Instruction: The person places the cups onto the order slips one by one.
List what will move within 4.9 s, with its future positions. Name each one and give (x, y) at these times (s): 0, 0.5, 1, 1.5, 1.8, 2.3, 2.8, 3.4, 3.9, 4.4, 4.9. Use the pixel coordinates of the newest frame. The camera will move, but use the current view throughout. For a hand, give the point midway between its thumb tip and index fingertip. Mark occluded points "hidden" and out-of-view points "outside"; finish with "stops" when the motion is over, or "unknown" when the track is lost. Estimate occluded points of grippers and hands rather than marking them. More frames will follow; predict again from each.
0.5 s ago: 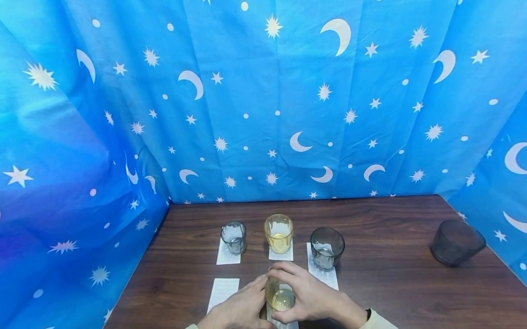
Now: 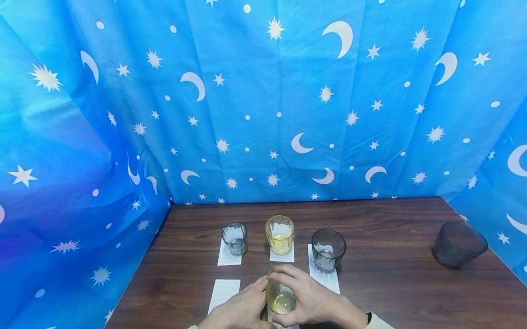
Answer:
left hand: (284, 306) (284, 305) (284, 305) (284, 305) (280, 304) (276, 301) (265, 298) (252, 292) (236, 293) (233, 297) (232, 301)

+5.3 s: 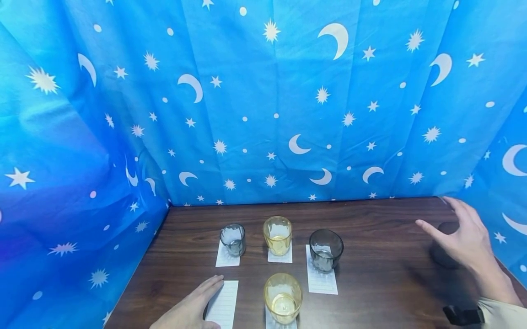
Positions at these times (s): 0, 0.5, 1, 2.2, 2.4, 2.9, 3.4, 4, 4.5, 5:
dark smoked glass cup: (450, 245) (450, 245) (450, 245) (448, 241) (449, 240) (444, 240) (428, 235) (408, 226) (394, 224) (380, 222)
right hand: (435, 207) (446, 210) (447, 213) (452, 225) (453, 226) (446, 227) (425, 223) (403, 215) (385, 214) (371, 211)

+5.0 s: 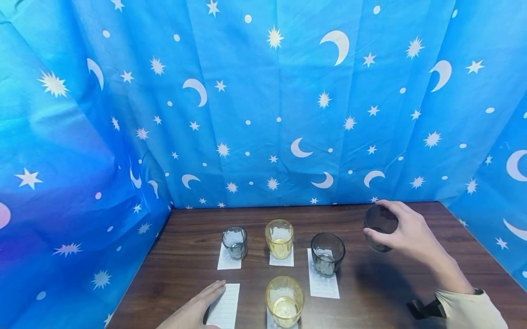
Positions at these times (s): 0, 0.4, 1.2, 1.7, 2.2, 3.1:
dark smoked glass cup: (381, 228) (368, 224) (329, 224) (313, 227) (292, 231) (261, 250)
right hand: (372, 216) (359, 214) (321, 216) (305, 220) (284, 226) (253, 247)

